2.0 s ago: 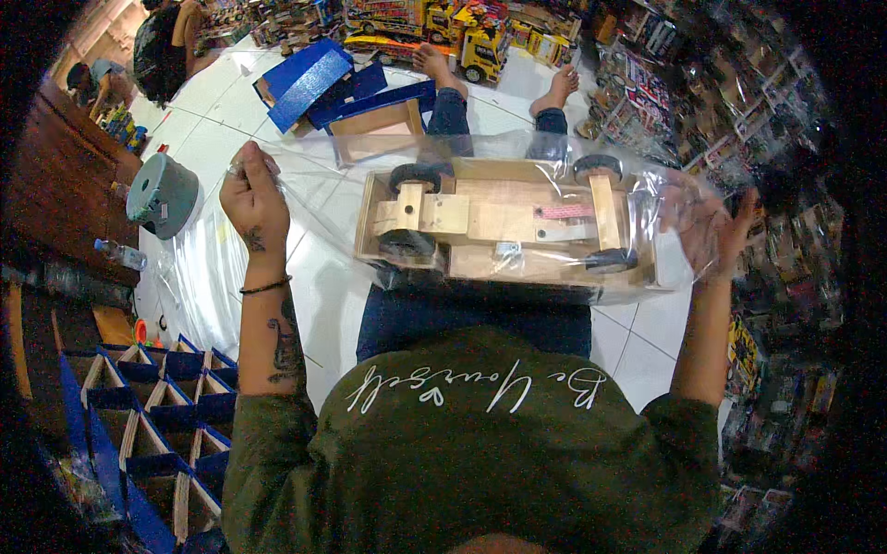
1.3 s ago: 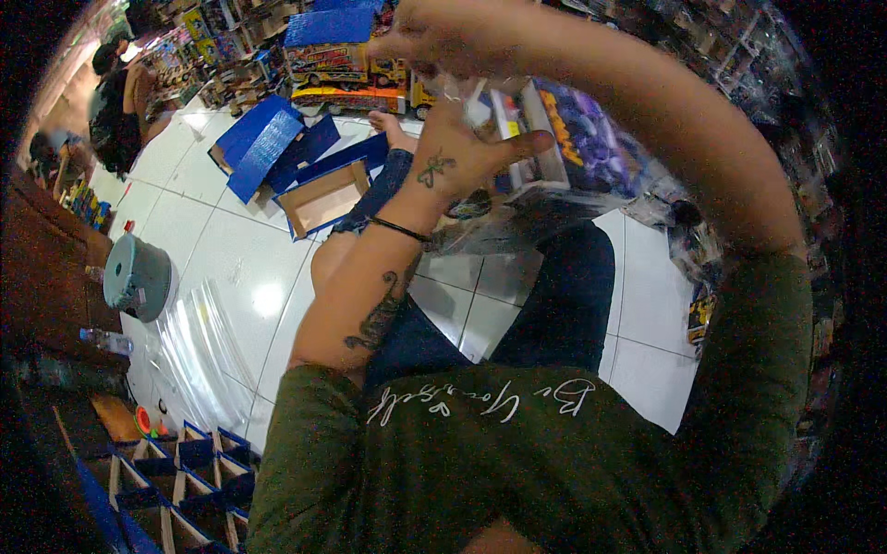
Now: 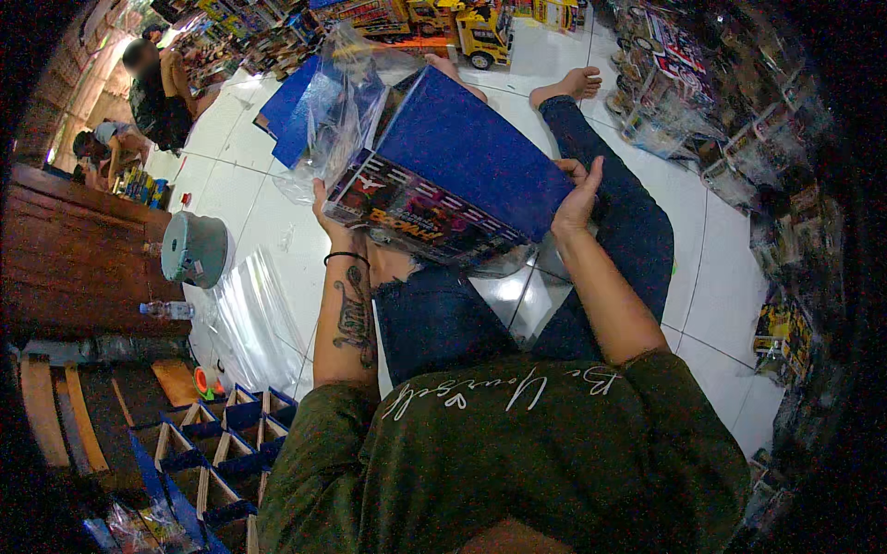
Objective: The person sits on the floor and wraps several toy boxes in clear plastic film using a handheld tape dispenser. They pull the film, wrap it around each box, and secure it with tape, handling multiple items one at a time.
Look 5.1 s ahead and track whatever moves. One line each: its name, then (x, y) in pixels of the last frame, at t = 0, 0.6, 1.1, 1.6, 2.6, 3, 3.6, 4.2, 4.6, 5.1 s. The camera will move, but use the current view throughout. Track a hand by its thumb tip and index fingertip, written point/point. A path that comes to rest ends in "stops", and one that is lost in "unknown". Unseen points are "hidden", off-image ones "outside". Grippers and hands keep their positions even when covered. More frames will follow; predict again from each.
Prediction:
wooden toy truck in clear plastic wrap: (446, 169) (453, 167) (478, 176) (534, 224) (441, 269) (413, 278) (410, 336) (418, 323) (436, 301) (471, 245)
left hand: (312, 179)/(334, 166) (312, 182)/(338, 168) (318, 171)/(354, 163) (613, 108)/(599, 37) (217, 208)/(234, 210) (201, 271)/(220, 263) (189, 319)/(212, 307) (193, 286)/(218, 280) (174, 269)/(199, 257) (191, 258)/(221, 264)
right hand: (600, 157)/(558, 164) (604, 162)/(563, 167) (565, 146)/(579, 91) (563, 167)/(582, 86) (763, 217)/(728, 208) (674, 225)/(592, 181) (716, 222)/(650, 193) (618, 303)/(584, 131) (661, 240)/(615, 139) unknown

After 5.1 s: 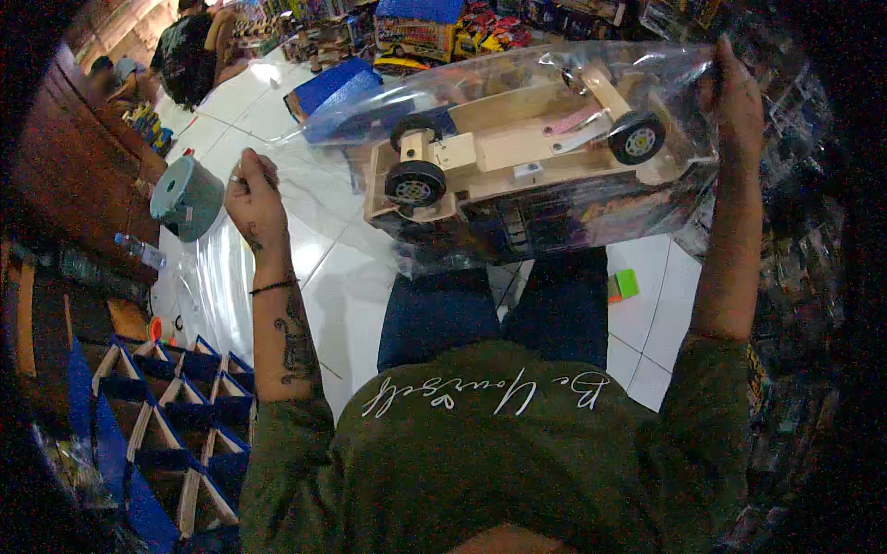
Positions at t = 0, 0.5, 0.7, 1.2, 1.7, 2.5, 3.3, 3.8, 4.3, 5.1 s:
wooden toy truck in clear plastic wrap: (527, 173) (610, 141) (586, 173) (500, 165) (455, 176) (500, 164) (522, 178) (516, 178) (511, 174) (527, 182)
left hand: (245, 152)/(268, 172) (591, 131)/(568, 88) (528, 142)/(519, 117) (345, 129)/(371, 129) (326, 159)/(355, 150) (389, 159)/(408, 145) (469, 196)/(375, 153) (563, 224)/(521, 146) (577, 214)/(534, 143) (545, 232)/(548, 199)
right hand: (713, 48)/(696, 64) (475, 64)/(521, 66) (461, 99)/(492, 93) (573, 53)/(564, 41) (563, 171)/(546, 181) (574, 149)/(582, 125) (546, 119)/(543, 107) (568, 151)/(551, 135) (578, 190)/(552, 160) (621, 273)/(621, 285)

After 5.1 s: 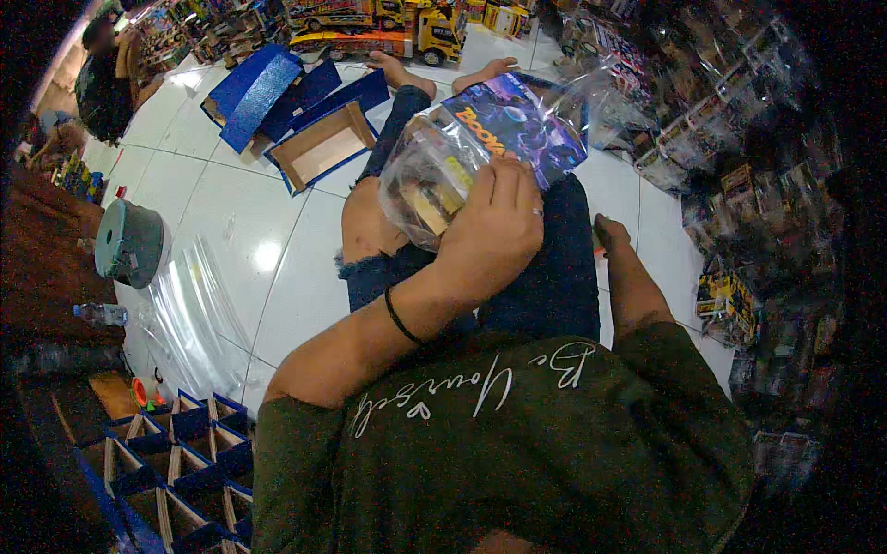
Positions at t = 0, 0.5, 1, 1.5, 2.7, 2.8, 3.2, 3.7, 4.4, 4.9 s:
wooden toy truck in clear plastic wrap: (488, 155) (485, 151) (479, 152) (454, 137) (479, 143) stops
green and orange tape dispenser: (601, 247) (593, 43) (473, 45) (675, 321) (610, 133) (614, 154) (599, 242) (605, 247) (590, 242) (615, 263)
left hand: (518, 210)/(516, 170) (519, 220)/(529, 170) (516, 212)/(517, 179) (468, 138)/(466, 110) (544, 165)/(546, 144) (527, 114)/(522, 88) outside (600, 322)/(643, 241) (584, 318)/(635, 257) (265, 241)/(292, 245)
right hand: (592, 216)/(593, 228) (635, 28)/outside (449, 34)/(482, 20) (683, 309)/(694, 269) (647, 137)/(599, 114) (654, 155)/(608, 136) (633, 246)/(593, 233) (618, 274)/(598, 236) (607, 267)/(588, 230) (633, 235)/(655, 233)

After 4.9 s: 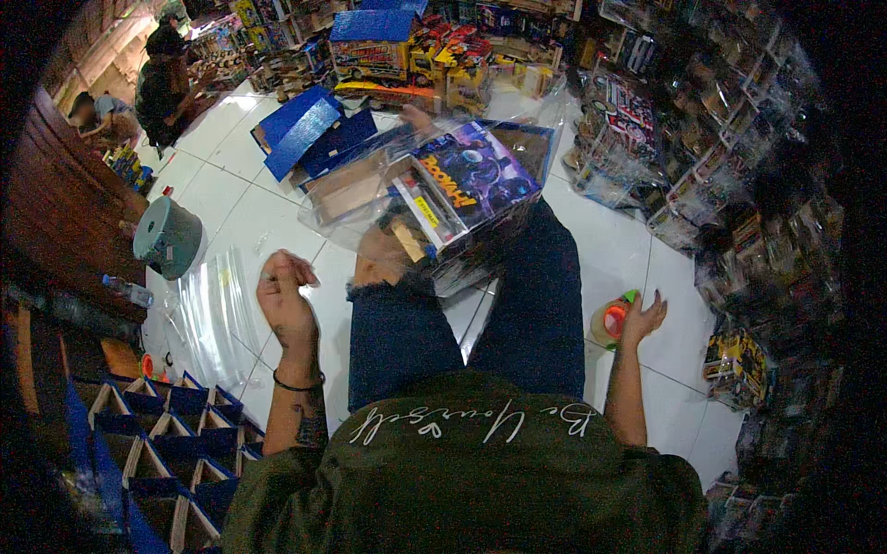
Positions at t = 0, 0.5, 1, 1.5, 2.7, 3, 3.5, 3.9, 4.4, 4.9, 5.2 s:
green and orange tape dispenser: (615, 320) (612, 321) (612, 321) (612, 321) (612, 321) (612, 321) (612, 321) (620, 323) (448, 107) (432, 99) (569, 221)
left hand: (279, 248)/(300, 256) (368, 347)/(331, 354) (363, 384)/(326, 384) (358, 367)/(320, 368) (500, 232)/(439, 163) (505, 252)/(445, 185) (489, 236)/(482, 196) (488, 240)/(485, 202) (488, 244)/(487, 203) (499, 246)/(495, 212) (499, 252)/(499, 219)
right hand: (636, 293)/(660, 290) (393, 376)/(368, 331) (381, 389)/(386, 371) (358, 337)/(366, 328) (499, 176)/(470, 161) (518, 196)/(486, 175) (584, 194)/(580, 157) (612, 329)/(622, 334) (500, 81)/(491, 23) (408, 94)/(436, 78) (621, 241)/(599, 189)

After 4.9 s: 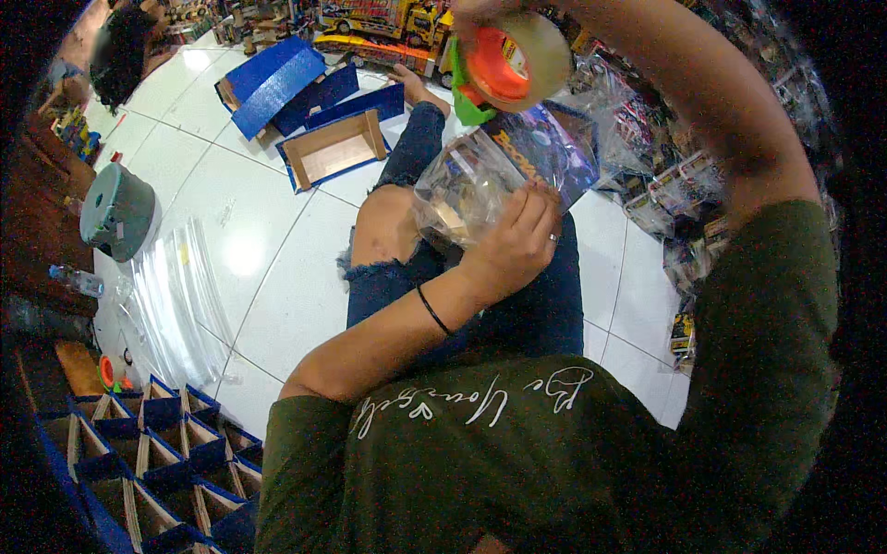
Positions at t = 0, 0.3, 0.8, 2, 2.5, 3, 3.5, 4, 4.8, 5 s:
wooden toy truck in clear plastic wrap: (510, 169) (496, 167) (498, 148) (463, 156) (520, 202) (485, 204) (493, 212) (494, 209) (485, 205) (486, 205)
green and orange tape dispenser: (507, 66) (626, 217) (560, 282) (630, 281) (630, 281) (630, 281) (610, 282) (600, 282) (653, 225) (566, 129)
left hand: (541, 229)/(540, 195) (539, 236)/(541, 202) (513, 208)/(541, 175) outside (345, 177)/(334, 195) (499, 199)/(485, 193) (504, 195)/(484, 197) (502, 188)/(479, 193) (497, 196)/(490, 197) (500, 194)/(494, 197)
right hand: (461, 53)/(479, 41) (663, 240)/(650, 191) (572, 290)/(564, 258) (568, 205)/(561, 203) (618, 164)/(636, 148) (527, 185)/(523, 173) (514, 196)/(511, 189) (597, 301)/(608, 308) (668, 227)/(661, 223) (585, 121)/(582, 84)

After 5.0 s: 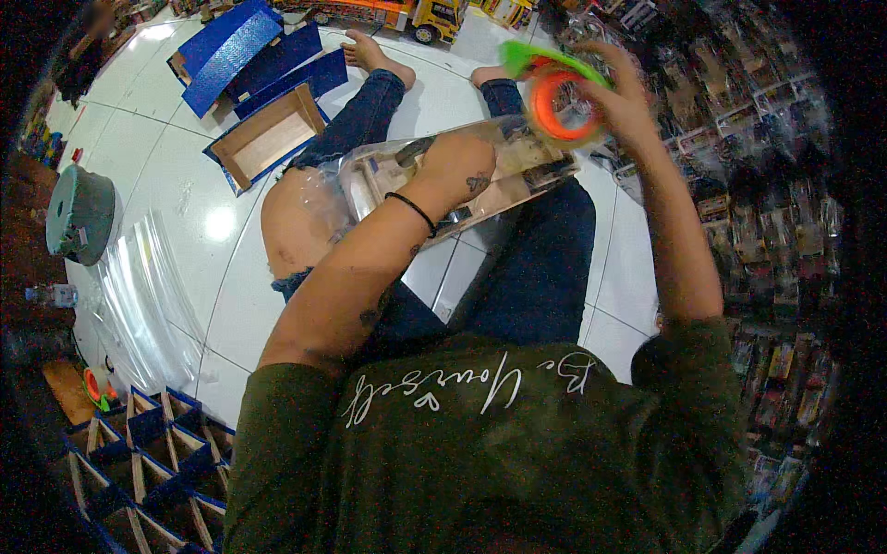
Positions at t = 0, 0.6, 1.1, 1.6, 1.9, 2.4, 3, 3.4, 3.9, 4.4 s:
wooden toy truck in clear plastic wrap: (464, 177) (462, 175) (454, 174) (461, 180) (457, 180) (453, 181) (459, 172) (464, 172) (453, 171) (527, 182)
green and orange tape dispenser: (561, 94) (496, 82) (609, 175) (501, 89) (495, 86) (519, 131) (535, 239) (623, 228) stops
left hand: (481, 164)/(474, 167) (481, 165)/(477, 168) (478, 154)/(468, 156) (477, 169)/(471, 172) (481, 165)/(475, 169) (481, 163)/(472, 165) (475, 148)/(459, 153) (473, 155)/(454, 157) (478, 121)/(455, 144) (451, 140)/(447, 161)
right hand: (583, 86)/(582, 44) (484, 70)/(494, 74) (627, 163)/(625, 131) (480, 77)/(485, 71) (481, 74)/(487, 67) (525, 115)/(528, 90) (526, 267)/(522, 230) (623, 246)/(636, 223) (504, 236)/(543, 195) (545, 130)/(501, 130)

